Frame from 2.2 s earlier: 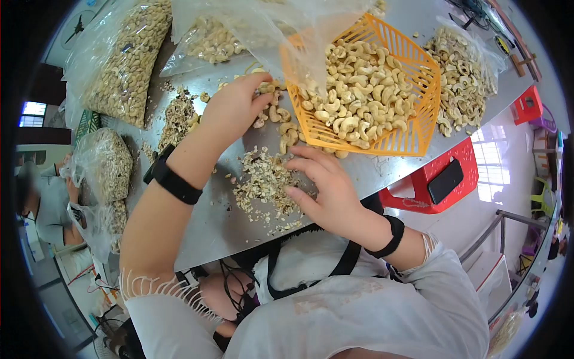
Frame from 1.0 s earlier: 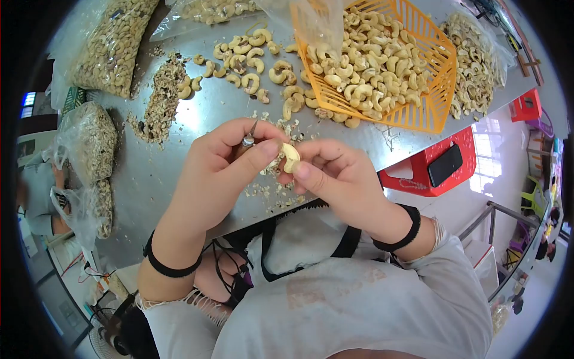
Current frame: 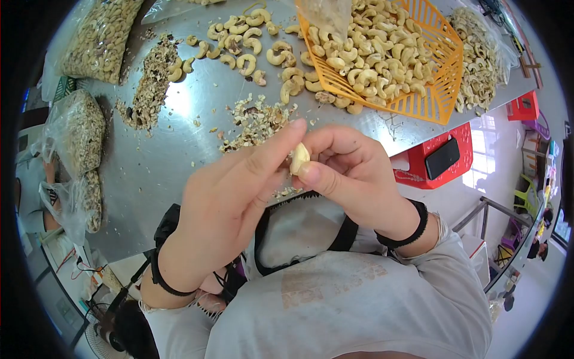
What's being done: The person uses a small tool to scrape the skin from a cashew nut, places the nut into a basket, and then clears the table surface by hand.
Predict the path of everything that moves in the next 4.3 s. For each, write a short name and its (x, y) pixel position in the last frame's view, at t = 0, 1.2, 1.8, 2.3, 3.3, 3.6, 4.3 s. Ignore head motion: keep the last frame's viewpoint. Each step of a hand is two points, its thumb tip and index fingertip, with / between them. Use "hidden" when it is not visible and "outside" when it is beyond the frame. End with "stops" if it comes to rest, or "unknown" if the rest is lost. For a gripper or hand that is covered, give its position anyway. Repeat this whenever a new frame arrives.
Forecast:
small wooden-handled scraping knife: hidden (275, 177) (255, 164) (240, 155) (282, 184) (282, 180) hidden
smooth pale cashew nut: (300, 158) (295, 156) (288, 159) (284, 169) (301, 174) (303, 173) (407, 67)
left hand: (272, 178)/(294, 125) (271, 186)/(275, 120) (256, 167)/(277, 138) (262, 168)/(267, 144) (281, 196)/(288, 141) (279, 191)/(291, 144) (242, 133)/(257, 106)
right hand: (306, 171)/(295, 162) (305, 172)/(291, 162) (299, 179)/(290, 165) (290, 183)/(296, 163) (315, 169)/(302, 150) (318, 174)/(311, 150) (409, 76)/(414, 57)

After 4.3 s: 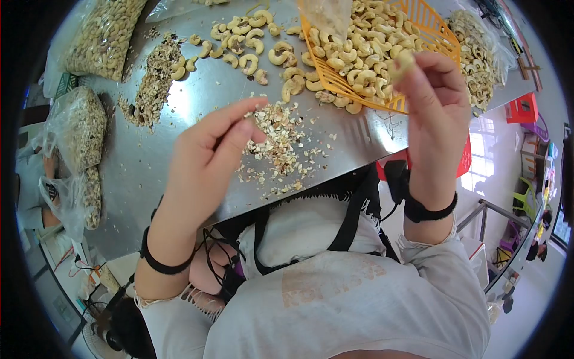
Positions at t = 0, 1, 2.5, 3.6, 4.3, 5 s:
small wooden-handled scraping knife: hidden (267, 139) (287, 156) (267, 151) (277, 166) (288, 182)
blemished cashew nut: (288, 89) (294, 138) (307, 158) (290, 144) (304, 163) (307, 169)
left hand: (244, 127)/(259, 103) (292, 151)/(285, 133) (278, 169)/(294, 129) (279, 153)/(283, 121) (278, 181)/(298, 143) (286, 195)/(302, 147)
right hand: (406, 73)/(411, 56) (302, 146)/(300, 122) (321, 142)/(301, 137) (306, 146)/(291, 138) (320, 145)/(300, 138) (320, 150)/(305, 145)

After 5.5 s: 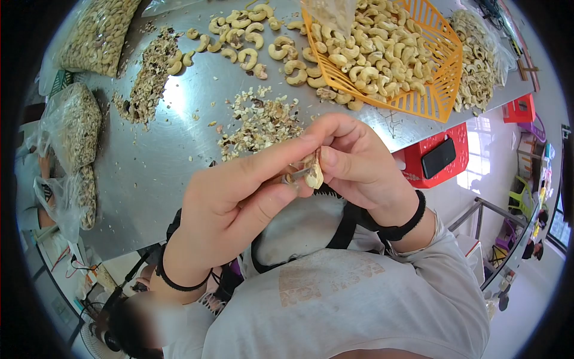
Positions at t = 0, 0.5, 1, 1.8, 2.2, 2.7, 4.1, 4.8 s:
small wooden-handled scraping knife: (290, 178) (293, 183) (297, 190) (296, 187) (296, 187) (295, 187) (283, 167) (287, 165)
blemished cashew nut: (315, 174) (315, 181) (320, 176) (319, 172) (314, 173) (317, 170) (312, 169) (307, 148)
left hand: (284, 189)/(306, 145) (282, 193)/(306, 157) (296, 203)/(313, 147) (294, 202)/(308, 148) (285, 188)/(304, 146) (298, 201)/(306, 143) (289, 183)/(301, 140) (279, 172)/(285, 116)
right hand: (328, 150)/(311, 145) (324, 155)/(316, 149) (325, 147)/(312, 143) (327, 146)/(315, 146) (318, 152)/(310, 139) (324, 145)/(318, 140) (318, 142)/(311, 140) (319, 157)/(301, 121)

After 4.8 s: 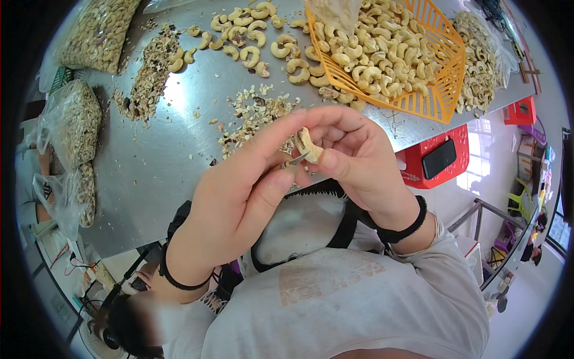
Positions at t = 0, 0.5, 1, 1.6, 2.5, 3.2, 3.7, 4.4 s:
small wooden-handled scraping knife: (289, 164) (295, 164) (289, 168) (287, 159) (285, 155) (282, 163) (278, 154) hidden
blemished cashew nut: (309, 147) (311, 157) (310, 152) (306, 160) (305, 155) (304, 158) (306, 157) (301, 151)
left hand: (281, 172)/(288, 114) (288, 177)/(308, 124) (283, 183)/(291, 123) (275, 175)/(297, 131) (279, 168)/(296, 128) (283, 172)/(296, 127) (273, 167)/(290, 128) (275, 165)/(288, 120)
right hand: (322, 157)/(304, 121) (321, 170)/(308, 127) (321, 168)/(307, 128) (315, 181)/(307, 133) (312, 171)/(305, 135) (314, 173)/(304, 139) (316, 174)/(304, 136) (319, 163)/(300, 132)

